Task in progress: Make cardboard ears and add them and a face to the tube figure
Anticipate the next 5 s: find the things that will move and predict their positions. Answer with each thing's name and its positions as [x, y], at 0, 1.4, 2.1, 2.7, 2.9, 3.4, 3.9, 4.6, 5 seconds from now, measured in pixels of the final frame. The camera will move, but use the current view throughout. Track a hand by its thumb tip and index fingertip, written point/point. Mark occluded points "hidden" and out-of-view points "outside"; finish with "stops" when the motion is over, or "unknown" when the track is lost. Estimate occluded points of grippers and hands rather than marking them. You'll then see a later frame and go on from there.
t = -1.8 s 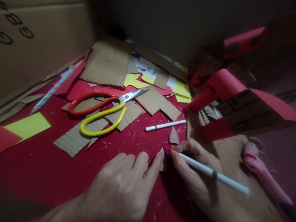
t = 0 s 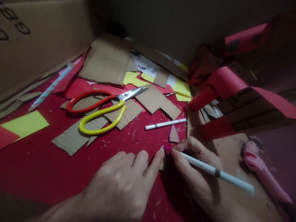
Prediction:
white marker with pink tip: [209, 170] [212, 170] [218, 175] [219, 175] [213, 171] [213, 170] [212, 170] [213, 170] [218, 173]
right hand: [173, 150]/[177, 159] [174, 152]/[179, 162] [175, 158]/[181, 169] [177, 156]/[181, 167] [177, 150]/[180, 162] [175, 151]/[179, 162] [174, 150]/[178, 161] [174, 152]/[178, 163] [176, 154]/[181, 166]

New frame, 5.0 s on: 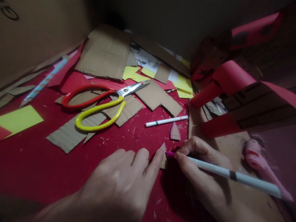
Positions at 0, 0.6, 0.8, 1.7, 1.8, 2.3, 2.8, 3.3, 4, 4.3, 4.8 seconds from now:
white marker with pink tip: [222, 172] [220, 172] [222, 173] [227, 177] [227, 173] [227, 173] [231, 174] [228, 182] [226, 182] [227, 181] [232, 183]
left hand: [143, 168]/[162, 147] [144, 168]/[162, 147] [144, 170]/[162, 146] [144, 170]/[162, 147] [145, 169]/[163, 146] [145, 170]/[162, 148] [143, 176]/[163, 151] [144, 173]/[164, 155] [147, 177]/[165, 154] [145, 176]/[163, 155] [145, 174]/[165, 152]
right hand: [177, 152]/[183, 164] [177, 152]/[182, 164] [175, 155]/[183, 167] [177, 157]/[185, 169] [179, 155]/[185, 168] [179, 156]/[186, 167] [181, 154]/[189, 167] [179, 161]/[187, 173] [179, 161]/[187, 172] [180, 159]/[187, 172] [180, 161]/[192, 175]

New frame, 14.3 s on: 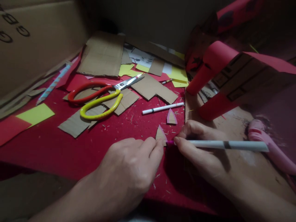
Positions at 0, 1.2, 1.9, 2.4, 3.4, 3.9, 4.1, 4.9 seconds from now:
white marker with pink tip: [217, 144] [219, 144] [219, 142] [218, 143] [214, 142] [216, 143] [216, 141] [221, 137]
left hand: [151, 154]/[165, 140] [149, 155]/[166, 139] [149, 155]/[166, 139] [149, 154]/[165, 138] [150, 156]/[167, 138] [149, 156]/[166, 139] [148, 157]/[166, 140] [145, 157]/[165, 140]
right hand: [178, 140]/[185, 148] [179, 143]/[187, 151] [179, 141]/[188, 148] [177, 141]/[186, 148] [174, 133]/[180, 142] [177, 136]/[184, 145] [176, 135]/[184, 145] [179, 132]/[189, 140]

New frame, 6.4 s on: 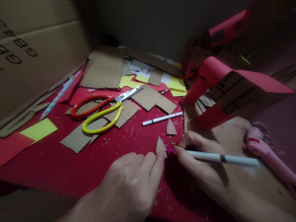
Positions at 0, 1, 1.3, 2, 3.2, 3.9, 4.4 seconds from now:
right hand: [175, 148]/[183, 159] [173, 144]/[179, 154] [174, 142]/[182, 153] [175, 146]/[179, 152] [180, 151]/[186, 157] [180, 151]/[186, 157] [179, 155]/[184, 161]

